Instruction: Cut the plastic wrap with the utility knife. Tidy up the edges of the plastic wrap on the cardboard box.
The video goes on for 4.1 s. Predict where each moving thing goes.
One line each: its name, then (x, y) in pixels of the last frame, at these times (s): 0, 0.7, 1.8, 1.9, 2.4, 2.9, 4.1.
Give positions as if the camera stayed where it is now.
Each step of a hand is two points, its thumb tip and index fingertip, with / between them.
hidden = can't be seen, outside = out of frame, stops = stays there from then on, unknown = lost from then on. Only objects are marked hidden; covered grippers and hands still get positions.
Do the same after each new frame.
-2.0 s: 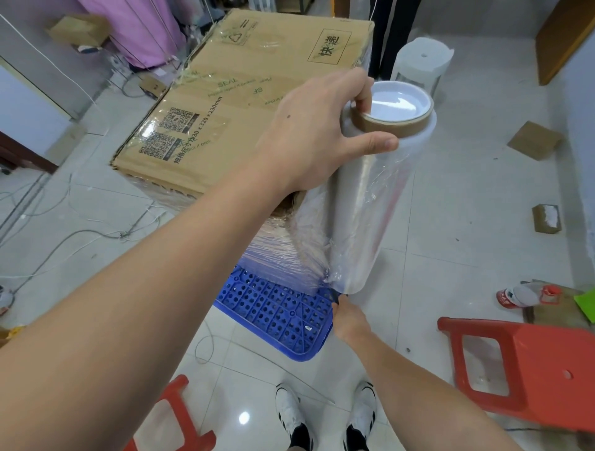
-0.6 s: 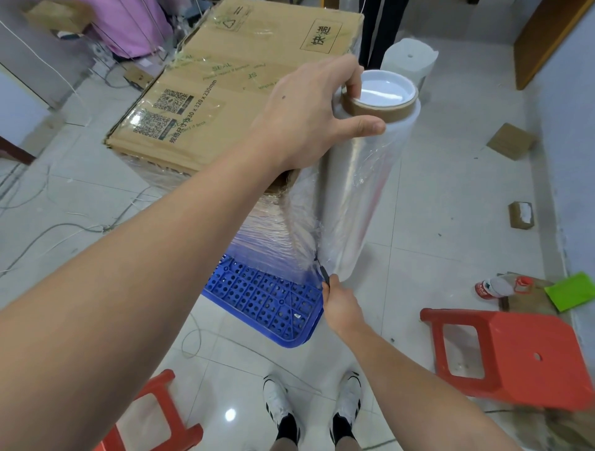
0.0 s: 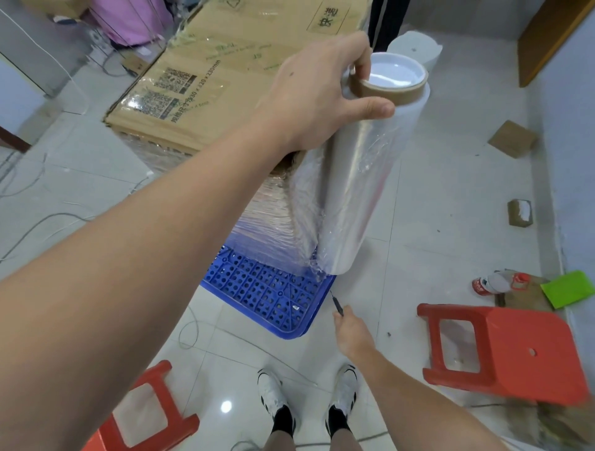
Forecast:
roll of clear plastic wrap: (364, 167) (369, 186) (382, 170) (387, 167) (398, 175) (390, 184) (356, 191)
black utility knife: (338, 306) (394, 299) (398, 163) (400, 147) outside (379, 30) (227, 271)
left hand: (397, 106)/(356, 82) (394, 114)/(359, 89) (398, 102)/(363, 80) (396, 105)/(360, 83) (399, 104)/(371, 78) (362, 31)/(352, 69) (228, 289)/(230, 283)
right hand: (339, 311)/(340, 319) (397, 322)/(394, 319) (400, 167)/(391, 159) (397, 153)/(390, 145) (419, 37)/(412, 9) (364, 72)/(352, 45) (336, 107)/(322, 65)

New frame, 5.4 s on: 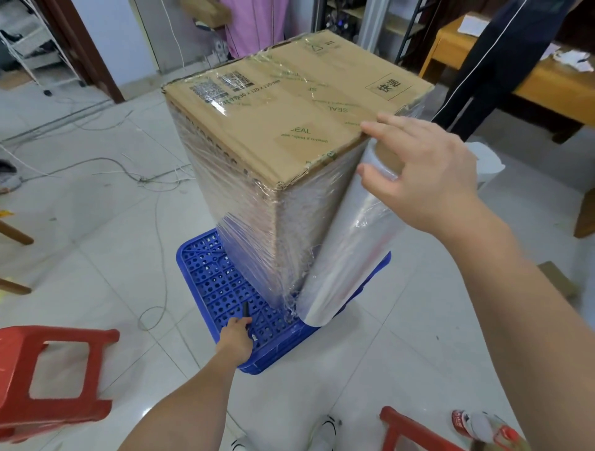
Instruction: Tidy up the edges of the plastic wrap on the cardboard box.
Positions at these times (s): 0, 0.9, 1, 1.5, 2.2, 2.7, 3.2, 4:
roll of clear plastic wrap: (358, 232) (389, 249) (393, 245) (404, 244) (460, 208) (475, 184) (450, 173) (454, 168)
black utility knife: (246, 313) (243, 329) stops
left hand: (241, 335)/(247, 317) (266, 155)/(252, 167) (320, 128)/(305, 129) (354, 158)/(344, 106) (339, 172)/(341, 105) (333, 168)/(335, 99) (334, 170)/(337, 101) (329, 166)/(332, 99)
right hand: (367, 159)/(366, 122) (375, 179)/(376, 142) (381, 191)/(379, 138) (380, 203)/(411, 153) (417, 185)/(456, 140) (434, 160)/(473, 126) (415, 158)/(450, 115) (424, 152)/(452, 106)

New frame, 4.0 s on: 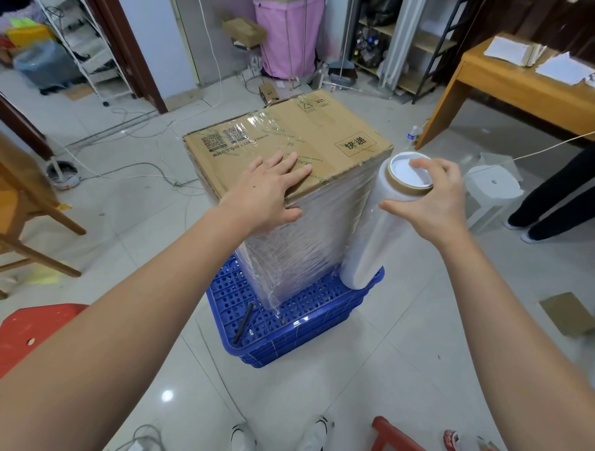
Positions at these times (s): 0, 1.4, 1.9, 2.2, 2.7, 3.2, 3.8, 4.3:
left hand: (304, 208)/(310, 157) (309, 209)/(312, 159) (280, 165)/(282, 184) (267, 197)/(273, 203) (264, 192)/(275, 199) stops
right hand: (382, 200)/(409, 164) (372, 209)/(416, 152) (273, 241)/(293, 186) (274, 227)/(295, 218) (281, 222)/(291, 216) (287, 227)/(293, 226) (277, 227)/(288, 232) (281, 231)/(290, 235)

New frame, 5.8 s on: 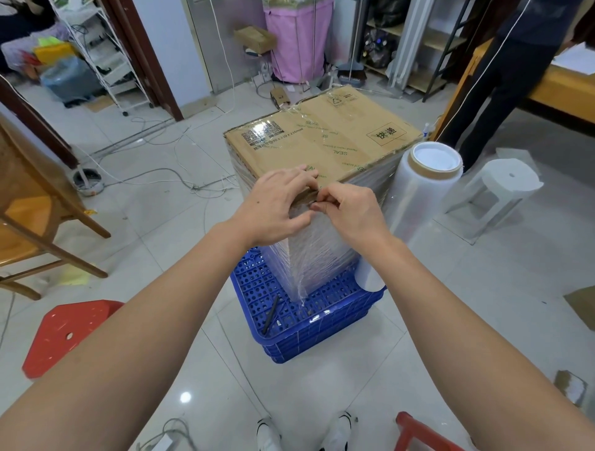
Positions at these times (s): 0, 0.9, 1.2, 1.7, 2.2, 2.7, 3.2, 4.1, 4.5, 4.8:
left hand: (315, 210)/(315, 190) (319, 198)/(309, 191) (319, 199)/(309, 191) (319, 199)/(309, 191) (308, 228)/(293, 189) (309, 219)/(280, 182) (304, 256)/(261, 226) (293, 281)/(272, 252) (302, 282)/(274, 257) (306, 281)/(275, 257)
right hand: (314, 206)/(323, 201) (310, 217)/(317, 236) (308, 264)/(319, 264) (311, 251)/(317, 259) (301, 250)/(315, 257) (303, 252)/(311, 268) (304, 270)/(318, 287) (295, 291)/(307, 295) (313, 280)/(317, 282) (309, 284)/(314, 287)

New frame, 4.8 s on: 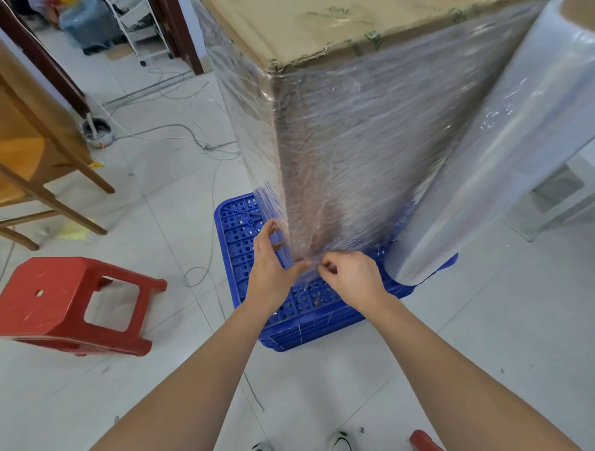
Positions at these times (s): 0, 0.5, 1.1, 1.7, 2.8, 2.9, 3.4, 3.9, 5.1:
left hand: (315, 260)/(275, 221) (315, 260)/(273, 221) (316, 257)/(274, 221) (324, 246)/(278, 218) (314, 250)/(275, 218) (313, 251)/(275, 217) (313, 251)/(276, 216) (317, 249)/(275, 216) (316, 273)/(275, 232)
right hand: (319, 265)/(327, 269) (308, 279)/(325, 268) (326, 264)/(327, 267) (329, 246)/(327, 248) (317, 263)/(318, 261) (320, 262)/(321, 264) (326, 263)/(328, 255) (325, 244)/(335, 250) (311, 257)/(322, 262)

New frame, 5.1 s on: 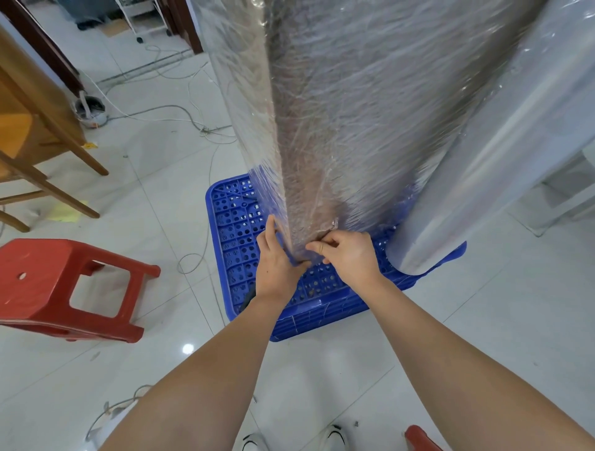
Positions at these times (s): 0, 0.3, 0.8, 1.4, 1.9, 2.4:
left hand: (313, 263)/(269, 216) (307, 265)/(269, 222) (329, 242)/(271, 204) (326, 223)/(259, 172) (323, 216)/(261, 171) (301, 145)/(223, 57)
right hand: (307, 245)/(319, 250) (304, 263)/(317, 272) (318, 225)/(317, 237) (323, 239)/(319, 248) (338, 212)/(326, 212) (360, 189)/(350, 159)

